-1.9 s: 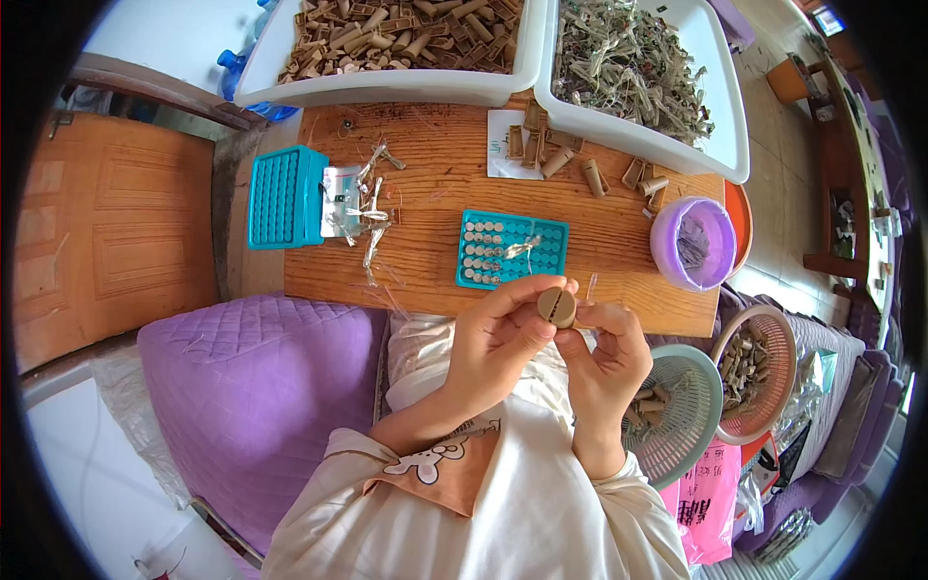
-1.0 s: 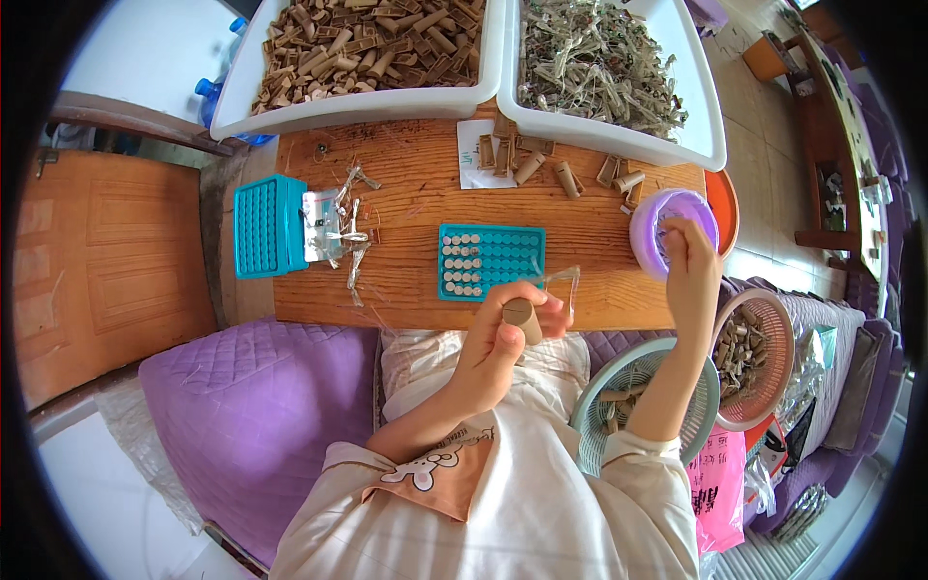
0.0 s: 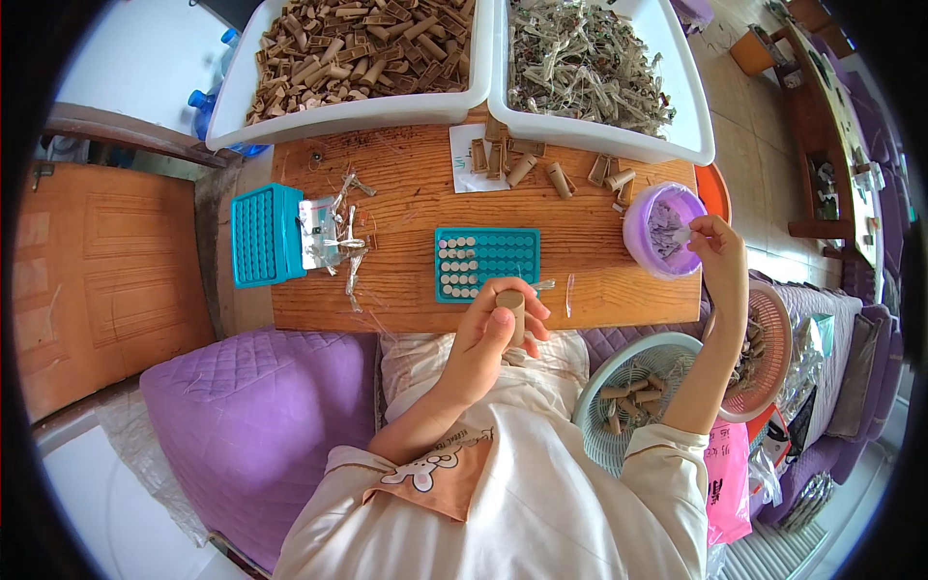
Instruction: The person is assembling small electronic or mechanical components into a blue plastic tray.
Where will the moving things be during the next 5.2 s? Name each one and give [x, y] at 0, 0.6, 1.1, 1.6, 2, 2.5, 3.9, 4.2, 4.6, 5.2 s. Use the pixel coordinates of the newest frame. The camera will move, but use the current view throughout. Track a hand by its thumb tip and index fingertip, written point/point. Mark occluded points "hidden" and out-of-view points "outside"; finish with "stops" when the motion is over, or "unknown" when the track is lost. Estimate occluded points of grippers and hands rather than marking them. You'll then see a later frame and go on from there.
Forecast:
brown cork-shaped light with wire: [510, 313] [503, 313] [511, 320] [514, 310] [519, 317] [615, 337] hidden hidden hidden hidden
brown plastic half-shell housing: hidden hidden hidden hidden hidden hidden [436, 234] [483, 264] [494, 281] [545, 303]
silver wire bundle with circuit board: hidden hidden hidden hidden hidden hidden hidden [647, 40] [653, 81] [607, 272]
small clear plastic tab: [682, 235] [660, 241] [523, 295] hidden hidden hidden hidden hidden hidden hidden
left hand: [504, 309]/[531, 294] [486, 291]/[530, 293] [487, 294]/[527, 286] [496, 289]/[525, 284] [513, 298]/[533, 291] [535, 292]/[550, 268] [445, 241]/[451, 221] [496, 281]/[502, 255] [511, 293]/[518, 274] [592, 303]/[570, 259]
right hand: [695, 236]/[692, 228] [664, 242]/[660, 232] [538, 295]/[539, 292] [535, 290]/[535, 288] [538, 298]/[541, 296] [636, 353]/[641, 321] [589, 47]/[586, 52] [645, 41]/[637, 43] [675, 68]/[666, 67] [648, 268]/[629, 274]

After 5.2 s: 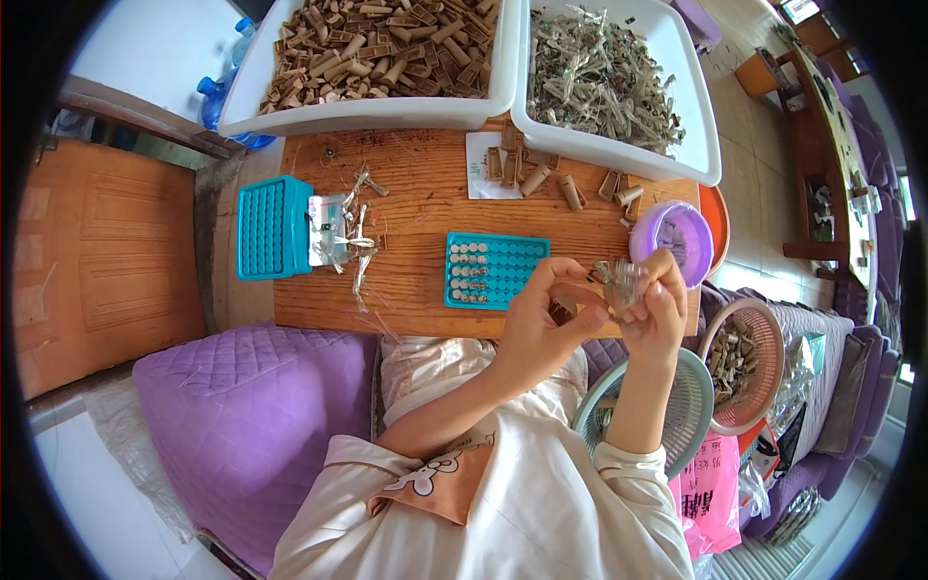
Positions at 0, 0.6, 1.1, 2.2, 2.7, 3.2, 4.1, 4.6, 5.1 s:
brown plastic half-shell housing: [560, 312] [548, 334] [536, 340] [535, 333] [520, 340] [522, 353] [567, 350] [574, 347] [535, 345]
silver wire bundle with circuit board: [622, 284] [609, 325] [609, 333] [617, 341] [576, 350] [571, 372] [596, 405] [609, 404] [604, 325]
silver wire bundle with circuit board: [609, 274] [573, 294] [583, 317] [596, 314] [564, 359] [554, 387] [538, 380] [531, 354] [554, 258]
left hand: [606, 313]/[585, 271] [588, 331]/[582, 300] [578, 333]/[561, 305] [575, 328]/[579, 323] [564, 328]/[559, 304] [580, 360]/[566, 327] [603, 385]/[588, 384] [615, 380]/[580, 408] [519, 299]/[577, 329]
right hand: [662, 282]/[642, 287] [596, 338]/[624, 312] [584, 337]/[622, 327] [599, 340]/[656, 325] [583, 343]/[600, 329] [572, 363]/[593, 355] [633, 386]/[632, 376] [637, 383]/[634, 374] [628, 336]/[627, 329]

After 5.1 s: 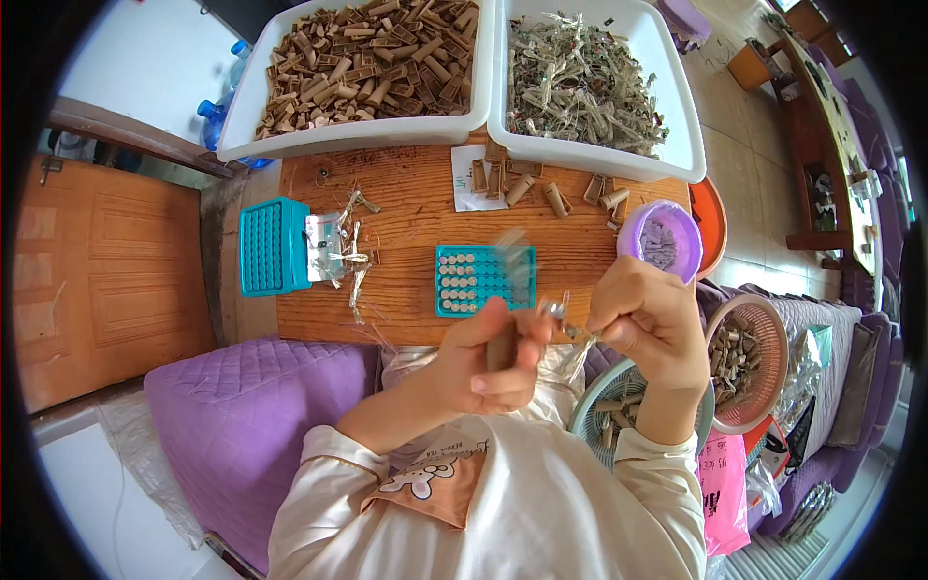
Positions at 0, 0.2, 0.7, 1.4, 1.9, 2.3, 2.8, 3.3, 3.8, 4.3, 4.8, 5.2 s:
brown plastic half-shell housing: [502, 349] [483, 345] [482, 328] [526, 356] [530, 364] [530, 368] [510, 363] [510, 341] [491, 348] [484, 323] [500, 308] [511, 297]
silver wire bundle with circuit board: [568, 328] [566, 339] [541, 342] [559, 408] [557, 422] [558, 426] [562, 379] [555, 334] [557, 332] [535, 329] [574, 301] [586, 262]
silver wire bundle with circuit board: [515, 265] [543, 367] [520, 373] [491, 430] [480, 428] [467, 428] [488, 336] [507, 295] [480, 309] [499, 281] [528, 315] [566, 275]
left hand: [486, 306]/[542, 333] [507, 363]/[531, 304] [530, 336]/[527, 316] [555, 390]/[558, 386] [550, 409]/[554, 402] [550, 402]/[555, 405] [538, 389]/[559, 369] [547, 347]/[552, 326] [545, 344]/[532, 310] [518, 323]/[522, 299] [536, 341]/[545, 339] [581, 298]/[566, 282]
right hand: [594, 338]/[592, 331] [589, 319]/[579, 318] [568, 330]/[556, 328] [584, 392]/[576, 387] [572, 411]/[561, 410] [575, 410]/[568, 406] [583, 387]/[578, 378] [586, 358]/[583, 355] [541, 365]/[569, 315] [551, 357]/[552, 343] [575, 316]/[565, 295] [598, 237]/[571, 220]

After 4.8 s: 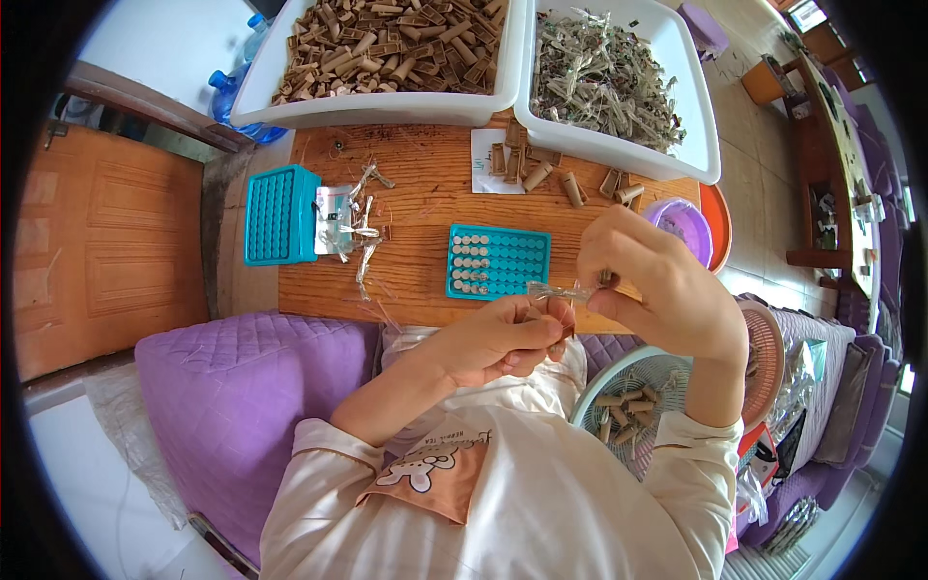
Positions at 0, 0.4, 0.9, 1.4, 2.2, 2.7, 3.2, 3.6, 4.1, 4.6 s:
brown plastic half-shell housing: [523, 286] [533, 277] [544, 266] [484, 261] [458, 293] [502, 306] [518, 339] [493, 341] [488, 323] [484, 306]
silver wire bundle with circuit board: [603, 281] [612, 246] [577, 254] [537, 240] [522, 264] [582, 275] [569, 279] [568, 305] [561, 316] [570, 308]
silver wire bundle with circuit board: [555, 293] [581, 264] [587, 252] [593, 240] stops
left hand: [558, 322]/[564, 322] [593, 288]/[579, 272] [591, 269]/[579, 237] [527, 245]/[523, 243] [505, 278]/[498, 268] [534, 306]/[530, 298] [551, 346]/[550, 331] [548, 352]/[542, 297] [536, 335]/[524, 309] [469, 287]/[511, 263]
right hand: [602, 297]/[597, 273] [627, 222]/[599, 205] [596, 241]/[600, 224] [575, 296]/[572, 298] [534, 311]/[532, 300] [602, 268]/[553, 279] [572, 289]/[576, 279] [564, 319]/[572, 313] [555, 330]/[554, 326] [552, 322]/[555, 324]

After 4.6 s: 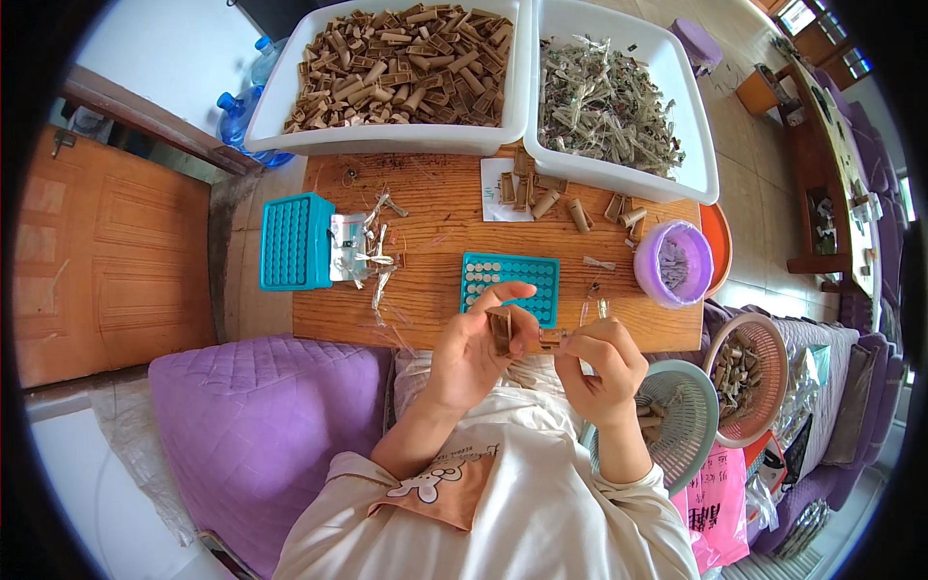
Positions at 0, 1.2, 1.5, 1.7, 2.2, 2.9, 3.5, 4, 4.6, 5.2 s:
brown plastic half-shell housing: [500, 331] [491, 341] [502, 330] [498, 329] [491, 308] [455, 291] [444, 310] [471, 314] stops
silver wire bundle with circuit board: [580, 331] [502, 347] [500, 330] [498, 329] [489, 307] [455, 291] [444, 307] hidden hidden hidden
left hand: [486, 313]/[524, 289] [512, 366]/[508, 307] [500, 339]/[500, 293] [494, 333]/[497, 294] [477, 307]/[478, 275] [454, 295]/[455, 270] [439, 304]/[442, 282] [472, 311]/[475, 287] [472, 315]/[480, 300] [475, 314]/[483, 299]
right hand: [563, 344]/[567, 345] [521, 362]/[519, 352] [525, 354]/[519, 331] [528, 347]/[529, 314] [519, 331]/[519, 285] [512, 293]/[505, 267] [505, 270]/[504, 258] [483, 310]/[478, 297] [508, 278]/[508, 269] [506, 311]/[500, 293]

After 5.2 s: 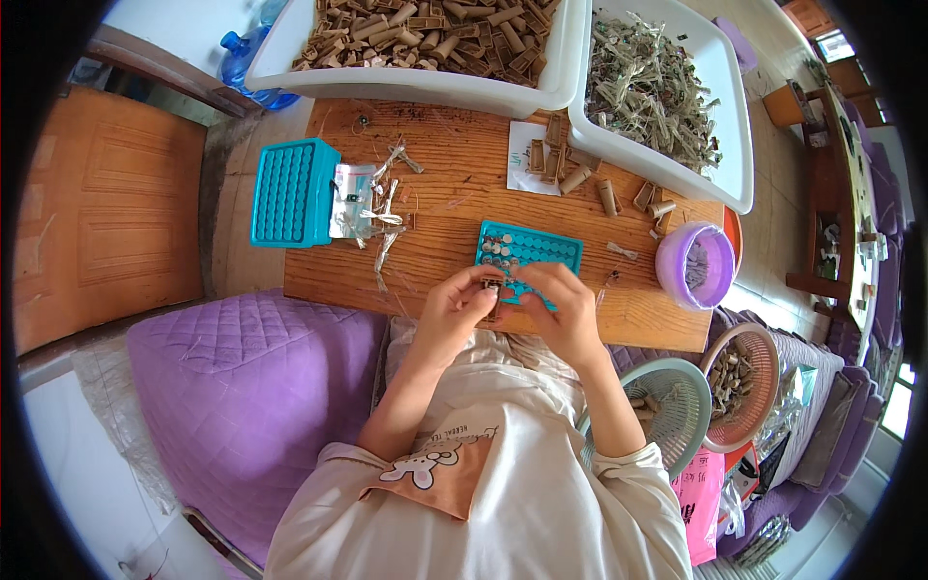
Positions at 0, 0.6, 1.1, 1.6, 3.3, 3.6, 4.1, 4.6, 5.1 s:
brown plastic half-shell housing: [490, 294] [493, 297] [519, 305] [546, 362] [544, 305] [550, 315] [530, 294] [568, 336] [557, 318]
brown plastic half-shell cover: [574, 178] [574, 178] [574, 178] [574, 178] [556, 304] [550, 322] [531, 296] [568, 337] [560, 318]
left hand: [491, 291]/[501, 274] [494, 299]/[502, 281] [522, 317]/[528, 292] [543, 372]/[553, 350] [552, 324]/[553, 278] [568, 339]/[563, 296] [518, 290]/[551, 272] [554, 332]/[586, 329] [553, 315]/[580, 314]
right hand: [524, 291]/[522, 271] [534, 275]/[536, 266] [531, 310]/[538, 304] [557, 361]/[546, 313] [560, 324]/[572, 297] [537, 327]/[545, 313] [654, 295]/[652, 284] [689, 253]/[687, 245] [712, 252]/[706, 243]

